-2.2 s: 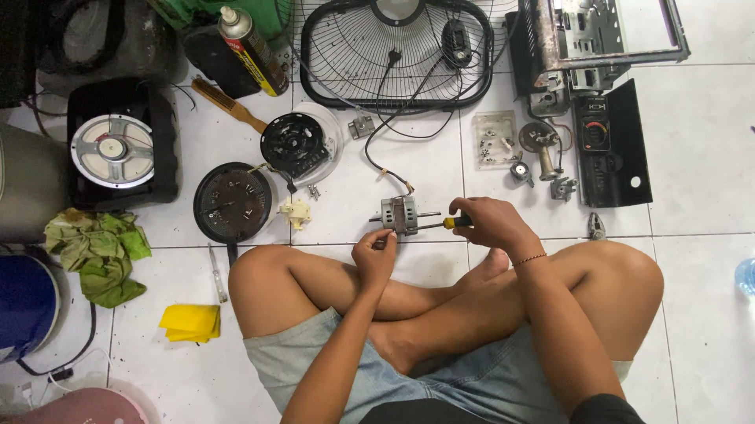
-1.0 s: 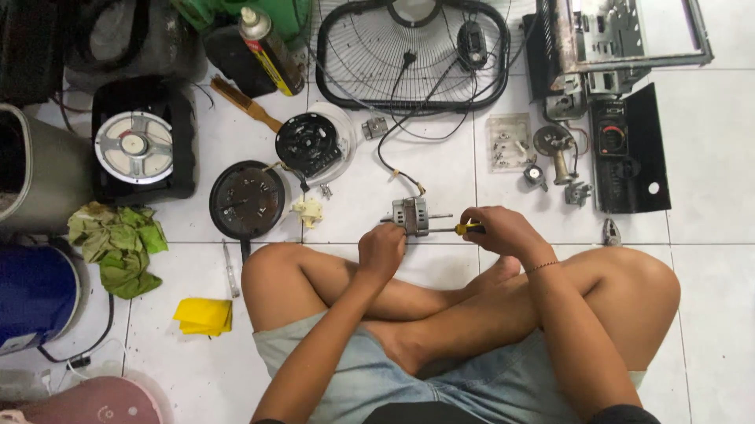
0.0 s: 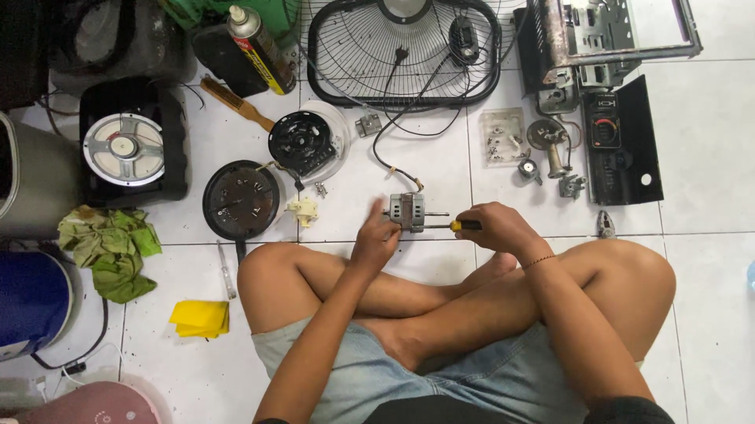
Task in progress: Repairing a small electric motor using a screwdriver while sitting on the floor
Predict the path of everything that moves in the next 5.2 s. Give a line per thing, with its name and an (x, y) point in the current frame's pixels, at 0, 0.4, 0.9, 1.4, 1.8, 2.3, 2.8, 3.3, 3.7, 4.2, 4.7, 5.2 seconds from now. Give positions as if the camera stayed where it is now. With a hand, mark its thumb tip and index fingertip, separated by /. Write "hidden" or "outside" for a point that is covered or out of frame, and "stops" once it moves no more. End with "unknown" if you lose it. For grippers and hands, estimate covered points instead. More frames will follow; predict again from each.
yellow and black screwdriver: (457, 226) (458, 217) (455, 226) (457, 212) (451, 205) (449, 224) (470, 215) (471, 206) (492, 211) stops
left hand: (397, 232)/(397, 227) (398, 232)/(401, 231) (397, 231)/(400, 232) (399, 231)/(402, 232) (399, 235)/(403, 234) (400, 236)/(402, 234) (334, 185)/(324, 181) (328, 191)/(327, 192) (357, 193)/(362, 190) (427, 242)/(430, 236) (417, 237)/(417, 235) (414, 235)/(415, 234)
right hand: (459, 237)/(458, 221) (458, 233)/(458, 225) (456, 241)/(459, 228) (459, 235)/(458, 231) (462, 232)/(459, 220) (462, 242)/(462, 236) (479, 223)/(475, 203) (467, 214)/(469, 199) (462, 203)/(463, 190) (432, 232)/(432, 244) (421, 233)/(420, 238) (420, 237)/(416, 226)

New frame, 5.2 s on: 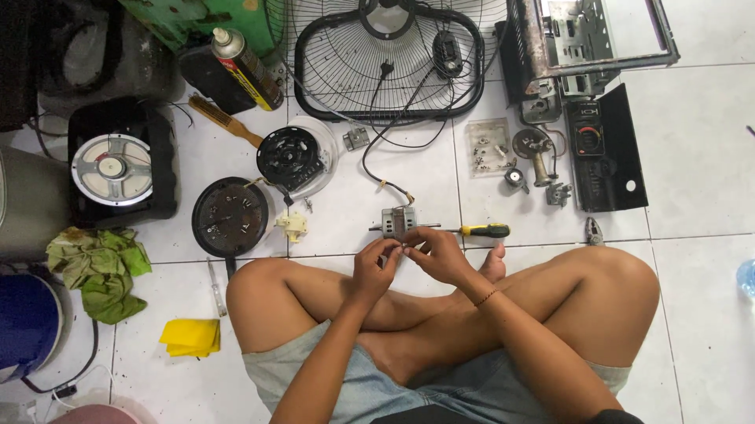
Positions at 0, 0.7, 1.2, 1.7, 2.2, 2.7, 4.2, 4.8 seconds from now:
left hand: (400, 248)/(401, 247) (403, 252)/(401, 238) (402, 253)/(399, 239) (402, 255)/(404, 247) (403, 256)/(403, 238) (386, 240)/(400, 238) (400, 251)/(397, 240) (399, 250)/(398, 244)

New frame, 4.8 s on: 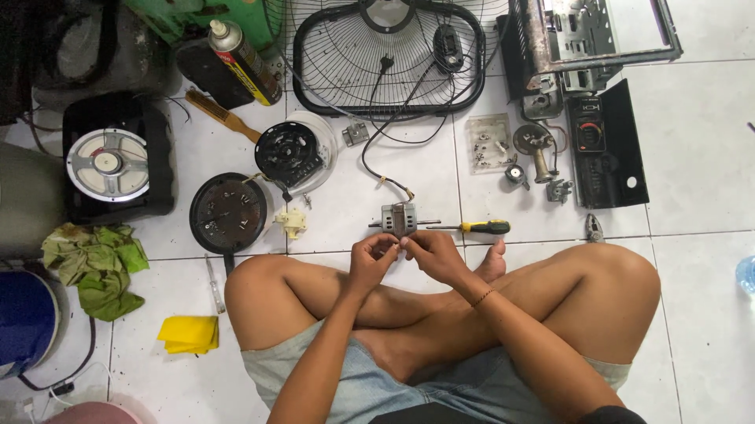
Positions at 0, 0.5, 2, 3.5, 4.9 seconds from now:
small silver electric motor: (399, 220) (399, 220) (400, 222) (404, 241) (405, 239)
thin metal bolt: (400, 241) (400, 244) hidden (407, 218) (407, 217)
left hand: (398, 247)/(398, 241) (394, 239)/(395, 252) (391, 232)/(386, 240) (386, 237)/(386, 231) (387, 236)/(388, 231)
right hand: (406, 240)/(404, 250) (407, 250)/(403, 244) (426, 219)/(423, 218) (420, 225)/(413, 221) (418, 227)/(409, 214)

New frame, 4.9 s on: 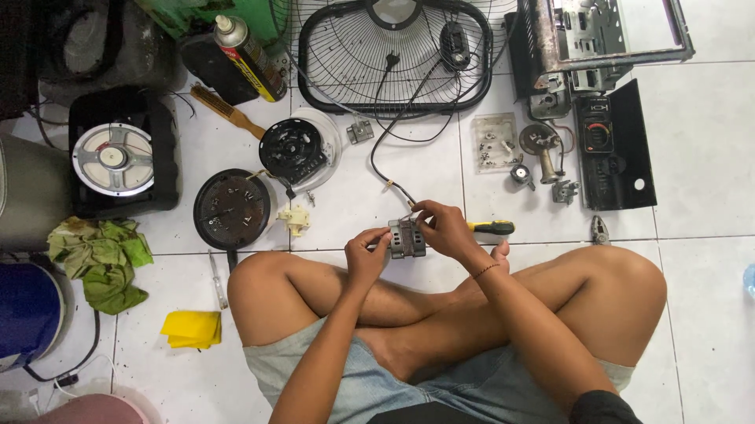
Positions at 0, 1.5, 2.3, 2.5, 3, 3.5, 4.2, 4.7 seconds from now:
left hand: (390, 234)/(390, 229) (388, 232)/(387, 226) (401, 216)/(407, 213) (399, 218)/(402, 215) (390, 221)/(392, 218) stops
right hand: (421, 226)/(412, 213) (420, 220)/(412, 210) (408, 219)/(405, 214) (405, 221)/(402, 217) (416, 220)/(414, 216) (416, 224)/(416, 222) stops

